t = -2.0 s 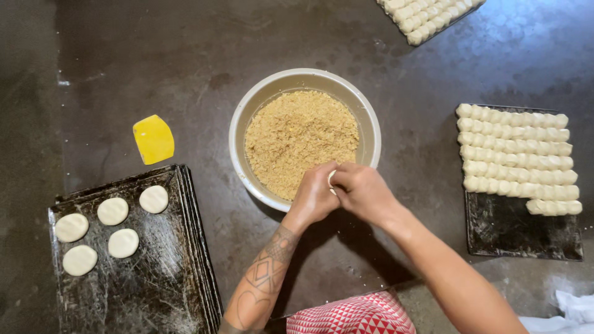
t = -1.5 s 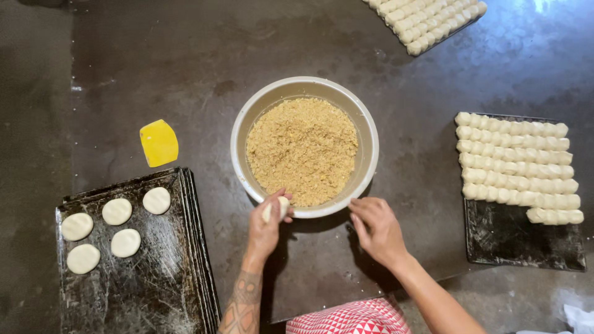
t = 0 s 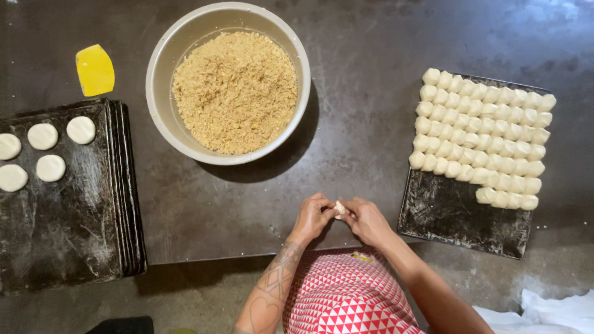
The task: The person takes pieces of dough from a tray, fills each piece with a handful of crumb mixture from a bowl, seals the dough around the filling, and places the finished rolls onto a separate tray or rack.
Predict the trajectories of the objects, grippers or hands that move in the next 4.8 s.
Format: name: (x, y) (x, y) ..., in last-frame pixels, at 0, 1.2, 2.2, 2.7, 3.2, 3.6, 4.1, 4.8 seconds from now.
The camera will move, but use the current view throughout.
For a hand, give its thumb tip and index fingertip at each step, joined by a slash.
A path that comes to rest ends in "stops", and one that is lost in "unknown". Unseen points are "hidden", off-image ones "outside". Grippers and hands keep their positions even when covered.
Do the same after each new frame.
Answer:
white dough piece: (340, 210) (330, 222) (75, 154) (80, 153) (76, 157) stops
white dough piece: (484, 196) (484, 196) (484, 196) (484, 196) (484, 196) (481, 176) (330, 214) (192, 221)
left hand: (336, 210)/(335, 204) (325, 224)/(324, 215) (96, 156)/(74, 147) (77, 156)/(62, 148) (202, 209)/(211, 214) (320, 207)/(321, 209) (330, 215)/(329, 214) (208, 219)/(204, 212)
right hand: (342, 216)/(340, 206) (352, 183)/(355, 169) (277, 181)/(281, 170) (277, 192)/(279, 181) (418, 210)/(425, 200) (473, 177)/(481, 175) (338, 223)/(340, 193) (204, 216)/(166, 200)

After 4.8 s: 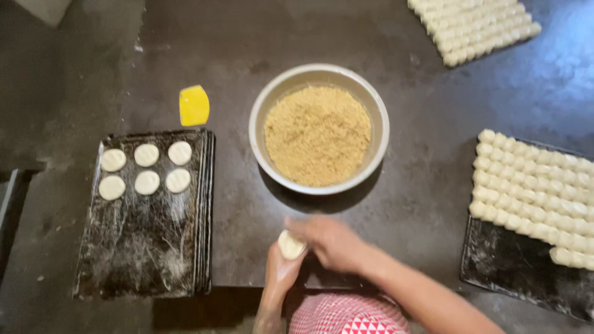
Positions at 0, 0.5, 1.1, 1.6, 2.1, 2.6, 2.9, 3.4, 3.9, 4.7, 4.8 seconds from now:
white dough piece: (291, 244) (262, 262) (302, 171) (320, 151) (296, 158) (230, 222) (261, 240) (273, 276) (300, 283) (414, 244) (411, 244)
left hand: (309, 244)/(303, 237) (280, 264)/(266, 257) (317, 183)/(311, 165) (331, 169)/(330, 148) (309, 158)/(310, 154) (246, 215)/(244, 216) (264, 227)/(275, 236) (271, 257)/(282, 272) (309, 267)/(312, 279) (411, 248)/(408, 237) (409, 247)/(407, 242)
right hand: (315, 238)/(289, 218) (304, 170)/(304, 168) (341, 139)/(338, 143) (325, 156)/(323, 147) (335, 141)/(334, 137) (342, 192)/(345, 181) (343, 193)/(345, 172) (364, 191)/(365, 188) (344, 207)/(336, 200) (418, 251)/(413, 238) (419, 258)/(413, 241)

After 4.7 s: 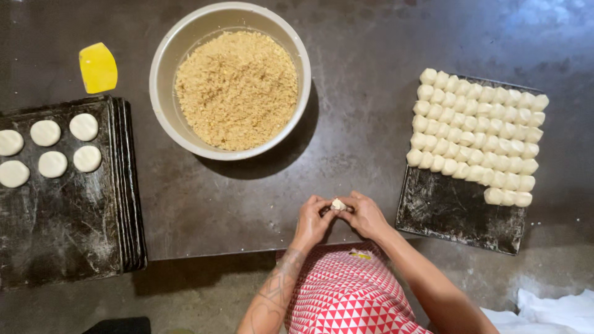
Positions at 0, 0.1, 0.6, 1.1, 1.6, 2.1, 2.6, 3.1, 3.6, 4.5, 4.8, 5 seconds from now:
white dough piece: (339, 205) (337, 205) (338, 199) (344, 205) (274, 260) (198, 255) outside (11, 207) (19, 194) (17, 202) stops
white dough piece: (493, 196) (493, 196) (493, 196) (493, 196) (493, 196) (493, 196) (493, 196) (493, 196) (493, 196) (417, 182) (345, 202) (331, 207)
left hand: (334, 210)/(333, 198) (335, 208)/(334, 202) (323, 209)/(324, 200) (342, 210)/(337, 202) (275, 260)/(273, 251) (189, 254)/(192, 251) outside (19, 197)/outside (11, 191)/(13, 183) (355, 207)/(357, 196) (352, 201)/(345, 200) (332, 206)/(324, 205)
right hand: (342, 211)/(338, 198) (342, 218)/(338, 202) (335, 162)/(331, 146) (352, 190)/(345, 172) (321, 156)/(319, 152) (236, 151)/(234, 136) (263, 190)/(262, 180) (238, 197)/(239, 186) (305, 221)/(308, 212) (432, 187)/(432, 182) (357, 212)/(357, 190) (336, 213)/(329, 196)

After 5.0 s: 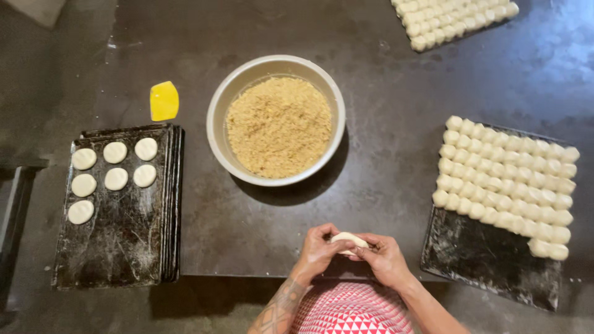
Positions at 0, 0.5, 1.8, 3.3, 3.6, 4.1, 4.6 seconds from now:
white dough piece: (349, 243) (249, 207) (199, 213) (212, 140) (219, 149) (185, 197) (327, 240)
left hand: (350, 242)/(343, 240) (260, 206)/(261, 206) (216, 213)/(209, 212) (228, 149)/(219, 127) (231, 152)/(231, 140) (202, 187)/(206, 197) (333, 243)/(329, 220)
right hand: (354, 248)/(348, 233) (255, 228)/(237, 206) (270, 117)/(273, 116) (237, 142)/(243, 132) (220, 152)/(223, 149) (277, 204)/(276, 183) (327, 245)/(328, 230)

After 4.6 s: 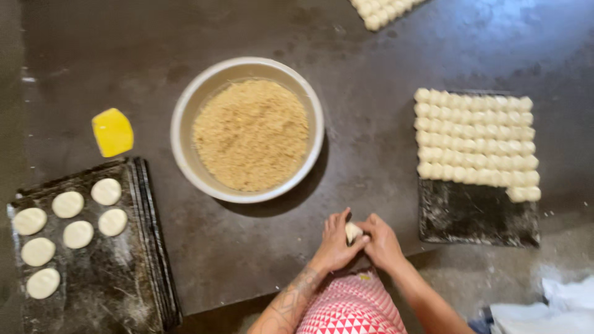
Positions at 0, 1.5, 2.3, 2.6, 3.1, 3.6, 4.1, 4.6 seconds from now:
white dough piece: (353, 232) (387, 234) (113, 262) (75, 245) (76, 251) (92, 242) stops
white dough piece: (517, 194) (517, 194) (517, 194) (517, 194) (517, 194) (517, 194) (541, 176) (376, 217)
left hand: (359, 234)/(348, 212) (384, 232)/(380, 223) (109, 264)/(99, 259) (93, 243)/(61, 240) (104, 250)/(67, 249) (152, 261)/(149, 257) (336, 223)/(337, 218) (382, 218)/(377, 209)
right hand: (355, 237)/(351, 222) (392, 187)/(388, 175) (264, 178)/(262, 158) (263, 178)/(261, 159) (265, 190)/(263, 165) (430, 234)/(435, 221) (535, 180)/(541, 175) (392, 223)/(386, 216)

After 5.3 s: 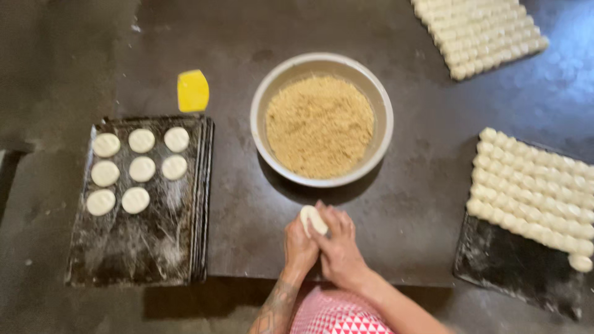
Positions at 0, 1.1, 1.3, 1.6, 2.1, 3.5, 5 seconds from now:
white dough piece: (314, 221) (250, 224) (273, 193) (306, 148) (307, 146) (347, 224) (432, 245)
left hand: (319, 219)/(315, 216) (274, 231)/(265, 224) (300, 205)/(292, 193) (326, 163)/(321, 148) (329, 165)/(325, 148) (359, 216)/(360, 228) (417, 248)/(418, 236)
right hand: (324, 246)/(310, 224) (319, 144)/(319, 142) (331, 131)/(329, 135) (324, 148)/(324, 133) (318, 154)/(312, 150) (361, 251)/(368, 225) (432, 216)/(428, 202)

